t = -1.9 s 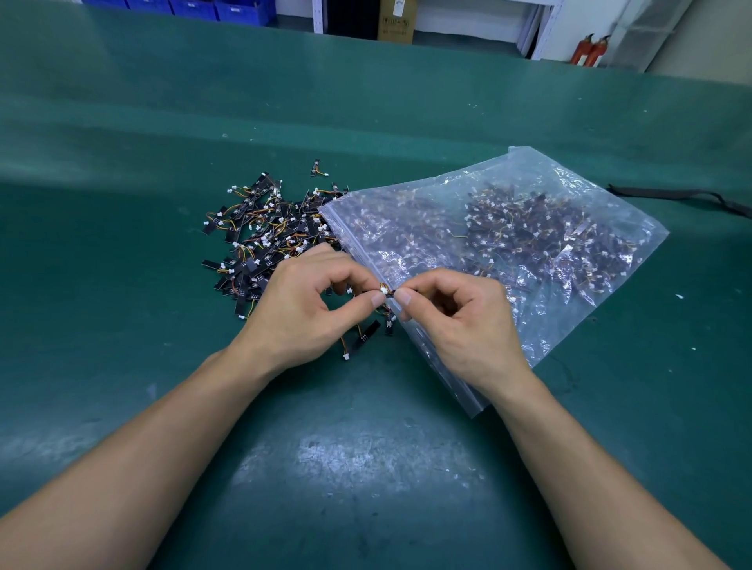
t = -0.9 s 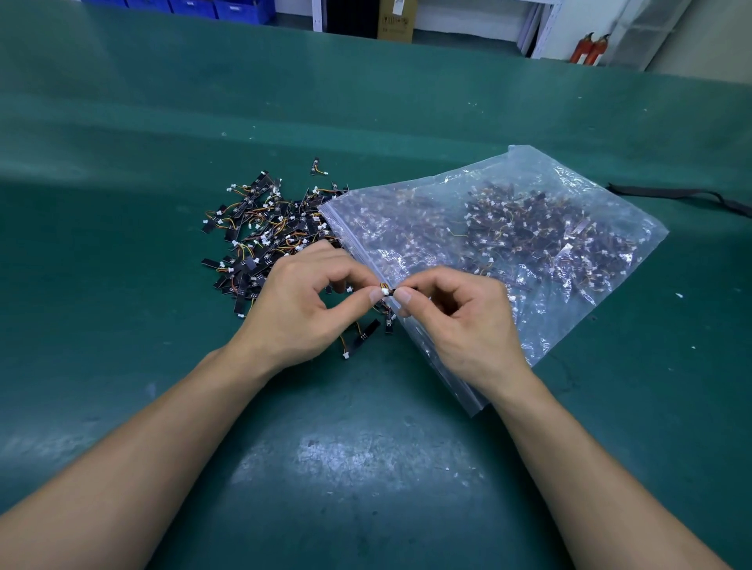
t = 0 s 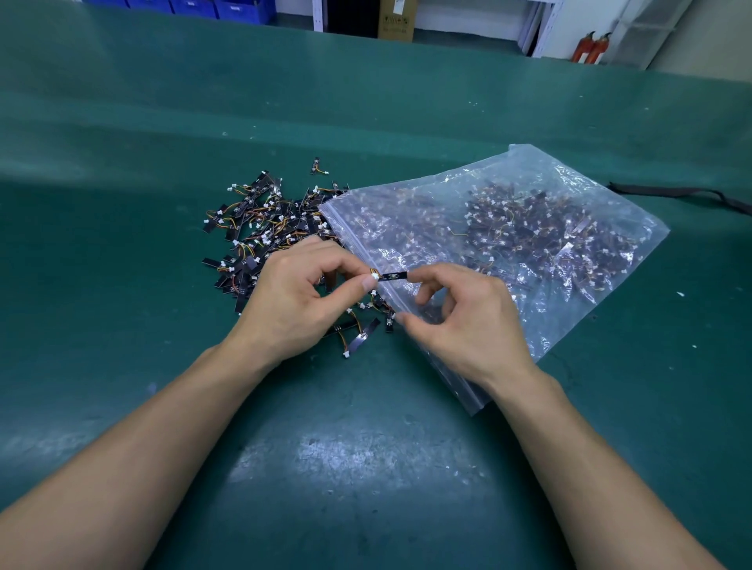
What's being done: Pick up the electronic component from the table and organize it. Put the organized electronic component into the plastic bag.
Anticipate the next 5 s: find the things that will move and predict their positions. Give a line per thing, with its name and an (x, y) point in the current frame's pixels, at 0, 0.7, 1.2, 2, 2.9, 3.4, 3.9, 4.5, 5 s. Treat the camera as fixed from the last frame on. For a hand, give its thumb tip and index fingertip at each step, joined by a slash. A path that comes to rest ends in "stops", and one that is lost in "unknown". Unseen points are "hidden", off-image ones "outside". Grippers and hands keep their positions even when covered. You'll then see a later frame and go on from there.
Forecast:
clear plastic zip bag: (493, 257) (516, 245) (527, 236) (492, 256) stops
small black wired component: (388, 276) (419, 265) hidden hidden hidden hidden hidden hidden hidden
small black wired component: hidden hidden hidden hidden (339, 312) (380, 304) (385, 286) (384, 290) (385, 292)
left hand: (370, 278)/(366, 286) (413, 261)/(405, 265) (452, 220)/(458, 234) (362, 311)/(345, 312) (339, 290)/(354, 261) (378, 300)/(354, 272) (346, 273)/(368, 270) (372, 286)/(376, 293) (369, 290)/(371, 299)
right hand: (399, 313)/(404, 278) (452, 268)/(450, 243) (469, 256)/(473, 231) (403, 314)/(400, 304) (403, 297)/(401, 297) (380, 305)/(382, 300) (404, 278)/(409, 284) (393, 289)/(392, 292) (392, 293)/(389, 295)

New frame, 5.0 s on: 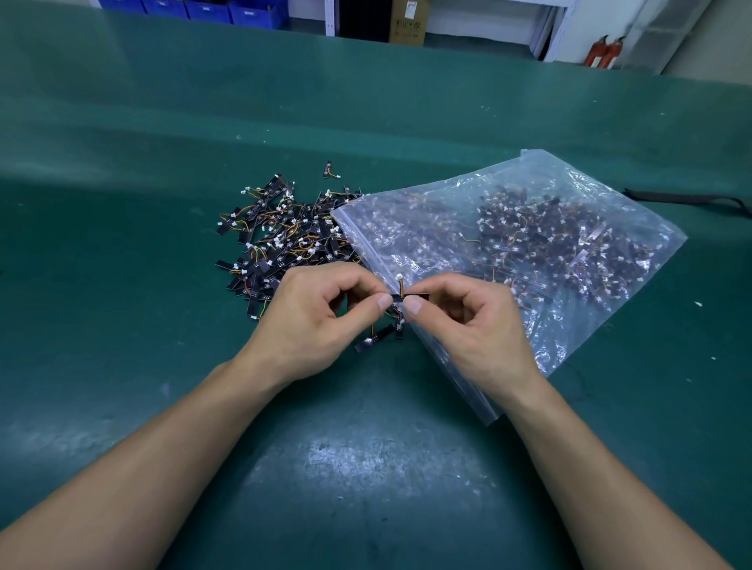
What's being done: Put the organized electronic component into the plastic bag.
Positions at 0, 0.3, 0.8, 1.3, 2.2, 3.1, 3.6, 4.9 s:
right hand: (406, 298)/(403, 301) (408, 297)/(403, 310) (410, 298)/(403, 311) (405, 299)/(400, 313) (402, 299)/(398, 316) (408, 301)/(403, 315) (407, 299)/(402, 308) (403, 306)/(399, 309)

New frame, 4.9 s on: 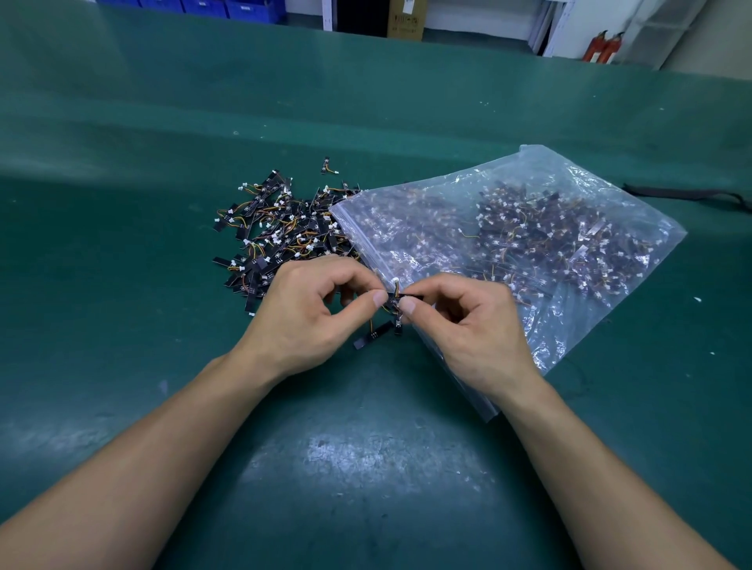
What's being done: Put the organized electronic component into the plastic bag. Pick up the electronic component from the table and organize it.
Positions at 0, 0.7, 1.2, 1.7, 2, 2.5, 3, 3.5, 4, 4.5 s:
clear plastic zip bag: (508, 259) (508, 259) (508, 259) (508, 259) (508, 259) (508, 259) (508, 257) (520, 251) (530, 246) (511, 257)
small black wired component: (394, 296) (394, 296) (393, 294) (394, 298) (397, 296) (398, 292) (397, 296) (414, 278) hidden hidden
left hand: (379, 292)/(378, 298) (382, 285)/(381, 299) (380, 284)/(374, 299) (379, 291)/(379, 301) (384, 294)/(386, 296) (378, 288)/(379, 296) (379, 295)/(381, 294) (404, 278)/(406, 279) (459, 256)/(462, 276) (379, 297)/(369, 300)
right hand: (403, 302)/(399, 305) (407, 292)/(401, 300) (405, 290)/(400, 303) (403, 294)/(396, 303) (407, 289)/(402, 304) (422, 297)/(410, 295) (428, 302)/(429, 287) (450, 275)/(452, 264) (469, 258)/(470, 239) (414, 309)/(418, 295)

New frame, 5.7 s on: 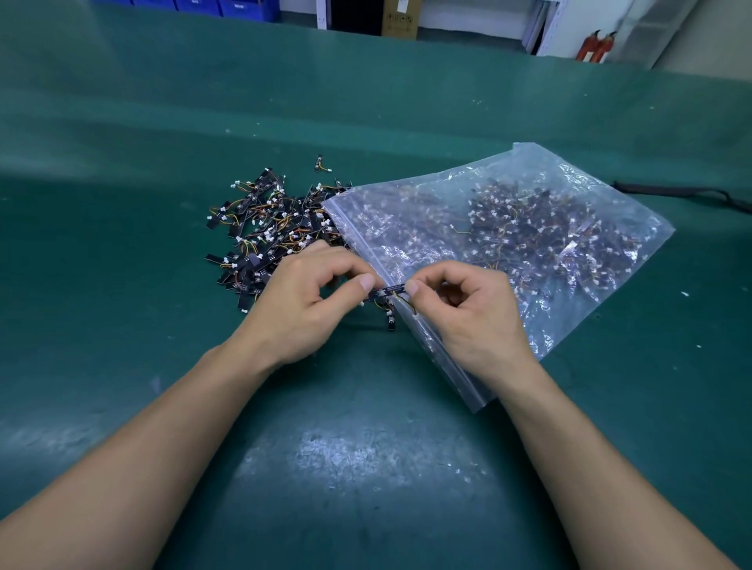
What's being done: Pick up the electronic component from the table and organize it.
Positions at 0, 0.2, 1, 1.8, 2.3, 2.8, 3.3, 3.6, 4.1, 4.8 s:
left hand: (372, 275)/(379, 289) (378, 286)/(380, 292) (387, 296)/(379, 283) (373, 278)/(375, 284) (375, 278)/(373, 280) (378, 282)/(376, 276) (381, 284)/(382, 277) (378, 282)/(376, 282) stops
right hand: (406, 285)/(409, 297) (406, 279)/(409, 290) (397, 280)/(394, 298) (401, 283)/(395, 283) (399, 290)/(395, 280) (403, 283)/(399, 280) (401, 284)/(400, 278) (401, 289)/(401, 277) (400, 291)/(396, 278) (403, 281)/(398, 291)

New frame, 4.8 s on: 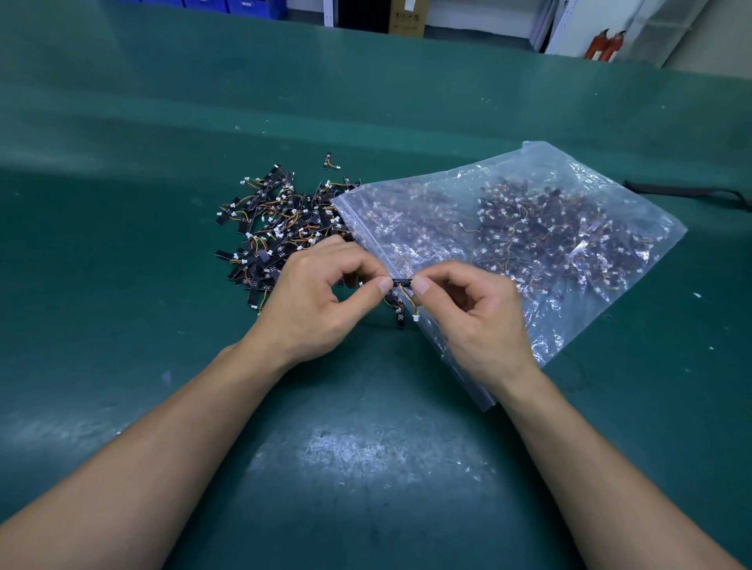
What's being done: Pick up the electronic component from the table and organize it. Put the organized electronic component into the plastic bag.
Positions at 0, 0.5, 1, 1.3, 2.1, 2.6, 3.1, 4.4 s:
left hand: (383, 278)/(378, 290) (384, 280)/(382, 291) (385, 280)/(382, 294) (390, 282)/(385, 292) (387, 284)/(382, 293) (385, 284)/(380, 290) (374, 278)/(372, 286) (374, 298)/(379, 292)
right hand: (414, 278)/(409, 288) (416, 276)/(413, 291) (412, 279)/(407, 296) (410, 280)/(406, 294) (413, 283)/(412, 289) (412, 279)/(410, 289) (432, 299)/(426, 281) (414, 303)/(412, 294)

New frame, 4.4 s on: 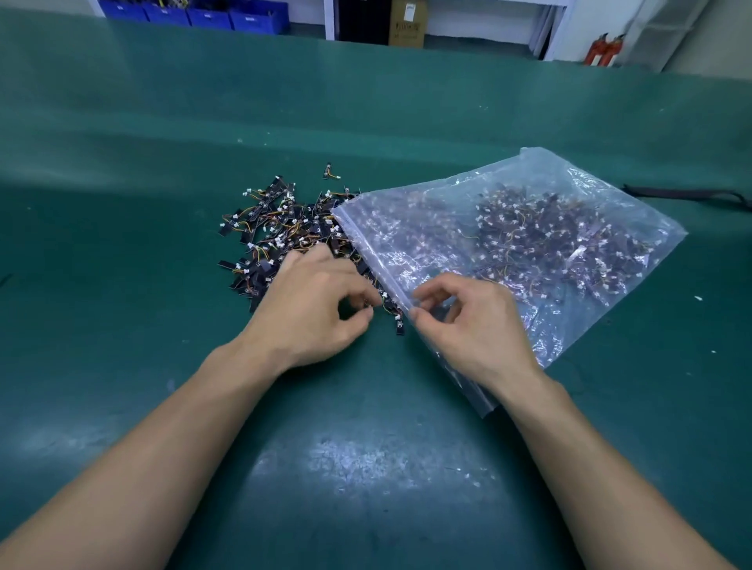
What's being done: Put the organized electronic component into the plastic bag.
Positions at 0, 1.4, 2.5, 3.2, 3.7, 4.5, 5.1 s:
small black wired component: (399, 323) (392, 301) (390, 299) (399, 288) stops
left hand: (373, 306)/(379, 299) (381, 286)/(375, 288) (381, 298)/(384, 291) (386, 285)/(381, 287) (388, 284)/(384, 287) (387, 288)/(385, 286) (385, 290)/(384, 291)
right hand: (414, 310)/(411, 302) (401, 308)/(397, 302) (406, 307)/(399, 301) (410, 296)/(410, 287) (410, 294)/(411, 286) (413, 291)/(412, 297) (413, 292)/(408, 304)

